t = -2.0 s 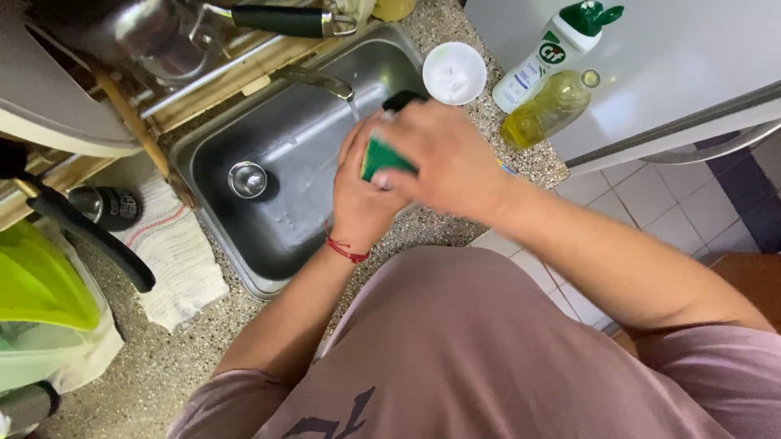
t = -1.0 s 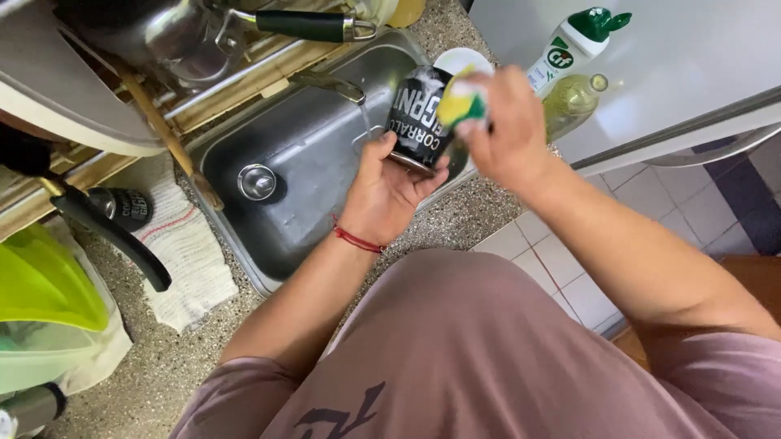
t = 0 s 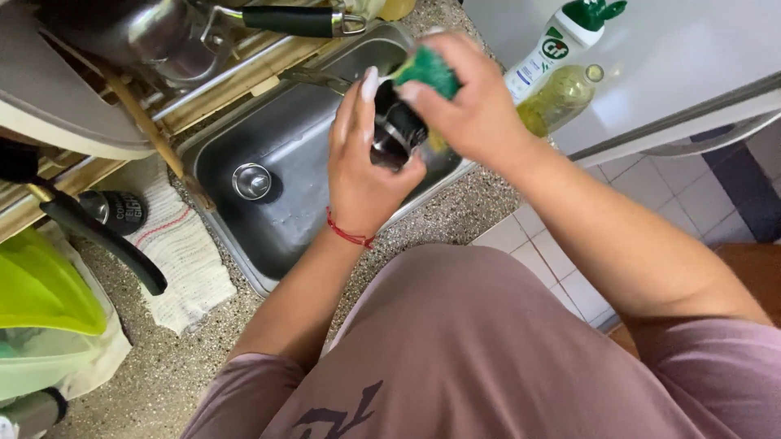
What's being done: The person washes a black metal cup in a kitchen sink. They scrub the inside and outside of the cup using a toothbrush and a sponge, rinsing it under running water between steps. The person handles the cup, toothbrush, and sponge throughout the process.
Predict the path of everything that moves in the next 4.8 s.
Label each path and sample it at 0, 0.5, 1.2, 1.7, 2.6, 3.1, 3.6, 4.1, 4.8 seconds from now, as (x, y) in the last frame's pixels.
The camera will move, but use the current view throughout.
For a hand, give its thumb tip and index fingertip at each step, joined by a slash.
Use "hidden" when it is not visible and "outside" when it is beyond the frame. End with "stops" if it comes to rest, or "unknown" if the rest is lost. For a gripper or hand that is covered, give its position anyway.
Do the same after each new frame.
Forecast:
black metal cup with white lettering: (395, 127) (408, 145) (405, 129) (413, 111) (422, 128) (421, 132) (411, 132) (393, 138) (400, 143)
yellow and green sponge: (427, 76) (451, 115) (451, 98) (447, 141) (464, 126) (467, 118) (451, 116) (456, 104) (431, 120)
left hand: (408, 152)/(370, 78) (400, 146)/(403, 114) (375, 110)/(377, 71) (416, 146)/(383, 140) (433, 151)/(396, 79) (451, 192)/(365, 68) (447, 175)/(372, 87) (386, 160)/(369, 78) (378, 125)/(364, 94)
right hand: (403, 83)/(410, 64) (451, 78)/(429, 84) (452, 77)/(404, 85) (464, 92)/(416, 99) (438, 111)/(419, 99) (469, 94)/(412, 114) (469, 98)/(427, 64) (447, 129)/(454, 89) (433, 129)/(438, 85)

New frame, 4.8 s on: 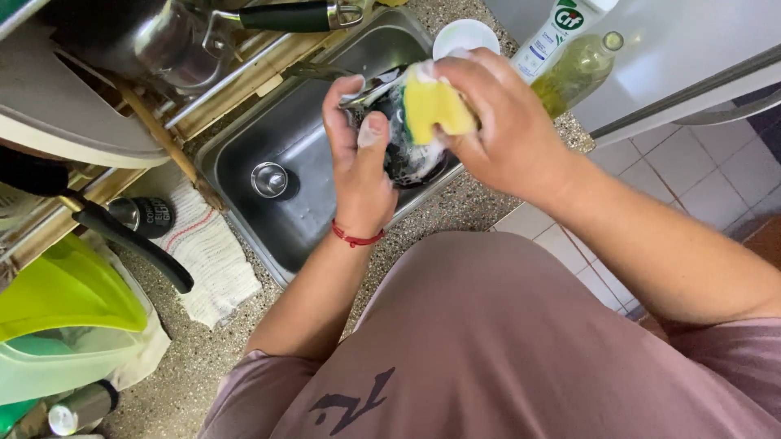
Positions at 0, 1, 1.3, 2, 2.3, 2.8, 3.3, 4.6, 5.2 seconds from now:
black metal cup with white lettering: (400, 134) (398, 130) (401, 125) (442, 155) (390, 119) (373, 105) (346, 97) (373, 120) (374, 121)
yellow and green sponge: (433, 107) (451, 84) (455, 90) (477, 168) (476, 150) (509, 153) stops
left hand: (375, 118)/(361, 88) (368, 125)/(358, 91) (342, 110)/(405, 73) (427, 134)/(433, 118) (361, 106)/(391, 97) (344, 88)/(364, 90) (347, 106)/(326, 96) (354, 106)/(345, 100) (348, 123)/(348, 118)
right hand: (434, 117)/(434, 72) (439, 84)/(431, 66) (453, 81)/(435, 79) (459, 147)/(466, 157) (468, 144)/(471, 128) (455, 110)/(439, 98) (359, 63)/(342, 96) (387, 98)/(374, 111) (391, 91)/(369, 107)

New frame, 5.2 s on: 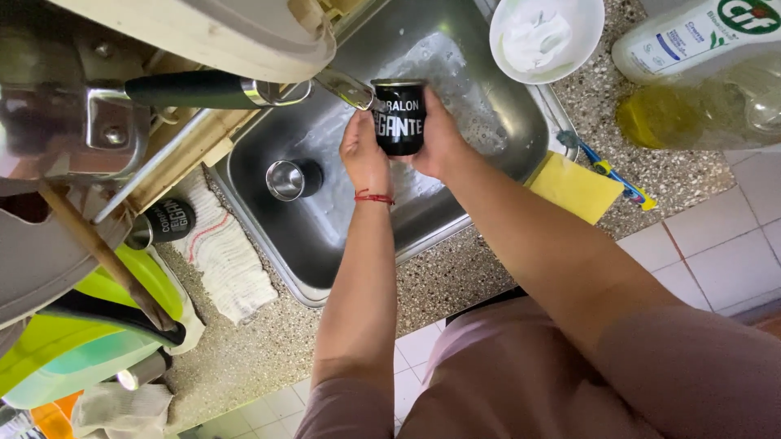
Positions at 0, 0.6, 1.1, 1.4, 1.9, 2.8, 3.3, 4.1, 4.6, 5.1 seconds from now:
black metal cup with white lettering: (399, 117) (397, 113) (406, 114) (363, 111) (388, 120) (392, 180) (370, 242) (351, 302) (347, 315) (375, 213)
left hand: (367, 115)/(369, 107) (375, 101)/(375, 94) (389, 92)/(398, 100) (371, 108)/(352, 94) (369, 95)/(375, 97) (418, 179)/(366, 159) (300, 258)/(300, 217) (303, 377)/(252, 286) (357, 398)/(280, 341) (351, 231)/(332, 179)
right hand: (419, 83)/(390, 102) (420, 88)/(413, 100) (434, 82)/(410, 83) (377, 67)/(359, 76) (390, 93)/(396, 112) (418, 149)/(398, 170) (391, 205)/(369, 235) (381, 251)/(347, 263) (379, 241)/(343, 276) (379, 246)/(384, 171)

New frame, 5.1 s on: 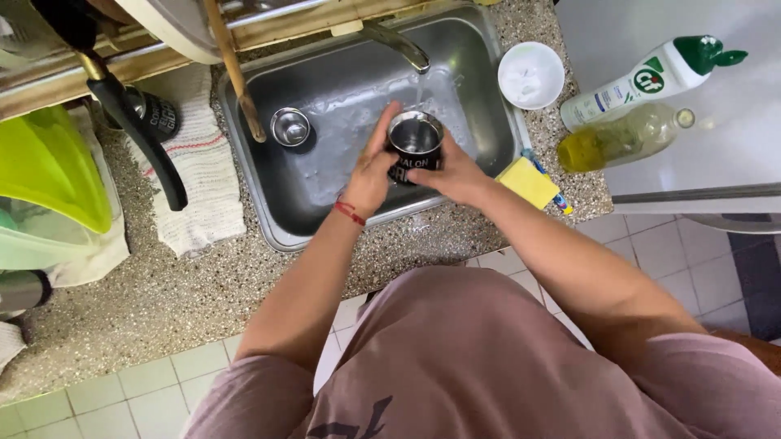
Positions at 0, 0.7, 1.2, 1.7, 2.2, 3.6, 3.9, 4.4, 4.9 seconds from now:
black metal cup with white lettering: (415, 146) (426, 98) (423, 95) (424, 102) (418, 104) (345, 189) (223, 159) (172, 164) (172, 164)
black metal cup with steel rim: (292, 128) (292, 128) (292, 128) (292, 128) (292, 128) (292, 128) (292, 128) (292, 128) (338, 125)
left hand: (394, 154)/(398, 104) (408, 86)/(408, 89) (395, 74)/(407, 72) (388, 113)/(392, 109) (367, 141)/(385, 168) (372, 211)/(342, 187) (260, 161)/(213, 166) (243, 182)/(189, 186) (336, 116)/(322, 112)
right hand: (407, 177)/(424, 122) (415, 117)/(435, 71) (418, 84)/(423, 85) (419, 115)/(428, 114) (427, 94)/(435, 102) (368, 176)/(370, 171) (410, 176)/(411, 176) (446, 182)/(442, 179) (513, 196)/(512, 191)

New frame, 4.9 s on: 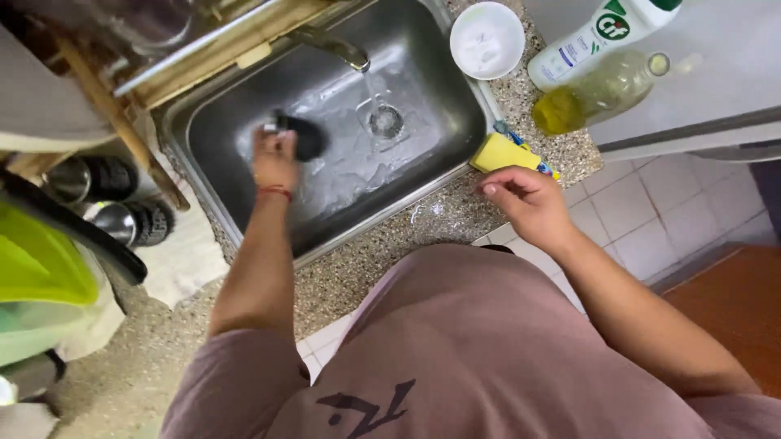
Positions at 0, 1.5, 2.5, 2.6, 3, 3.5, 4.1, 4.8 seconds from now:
black metal cup with steel rim: (294, 137) (422, 133) (374, 167) (375, 166) (365, 168) (364, 164) (374, 145) (380, 125)
blue and yellow toothbrush: (527, 150) (527, 150) (523, 143) (528, 142) (515, 105) (500, 72) (461, 144) (424, 142)
left hand: (290, 129)/(274, 126) (413, 145)/(390, 118) (363, 188)/(369, 161) (365, 191)/(370, 160) (363, 189)/(368, 167) (356, 176)/(357, 151) (362, 169)/(371, 153) (389, 157)/(392, 172)
right hand: (482, 188)/(480, 182) (440, 143)/(453, 122) (530, 163)/(531, 147) (533, 163)/(534, 147) (523, 128)/(520, 109) (526, 99)/(512, 93) (482, 167)/(468, 133) (445, 166)/(430, 132)

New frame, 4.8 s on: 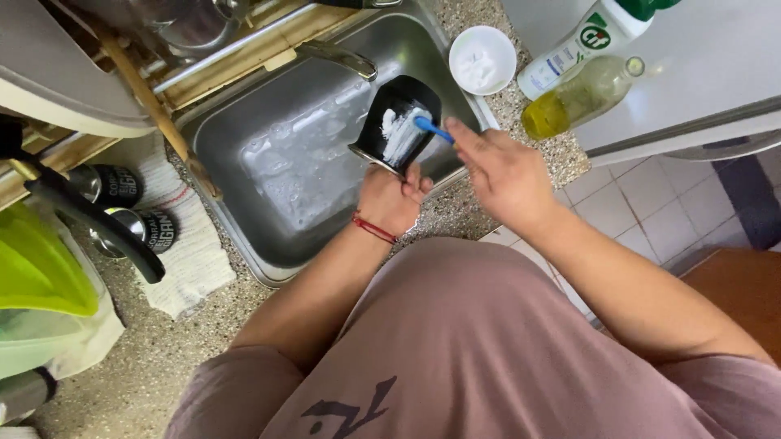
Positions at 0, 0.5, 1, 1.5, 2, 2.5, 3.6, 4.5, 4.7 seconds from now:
black metal cup with steel rim: (395, 124) (401, 123) (391, 140) (379, 139) (390, 138) stops
blue and yellow toothbrush: (444, 134) (435, 159) (432, 151) (421, 168) (429, 164) (453, 142) (436, 169) (428, 183) (435, 163)
left hand: (401, 156)/(406, 169) (410, 159)/(416, 175) (385, 167)/(399, 176) (366, 159)/(379, 161) (374, 147)/(393, 138) (371, 150)/(364, 116) (366, 148)/(361, 114) stops
right hand: (462, 157)/(447, 126) (447, 175)/(447, 164) (441, 167)/(446, 165) (445, 185)/(444, 185) (446, 176)/(438, 166) (466, 160)/(466, 144) (453, 178)/(451, 174) (446, 191)/(442, 177) (454, 176)/(452, 162)

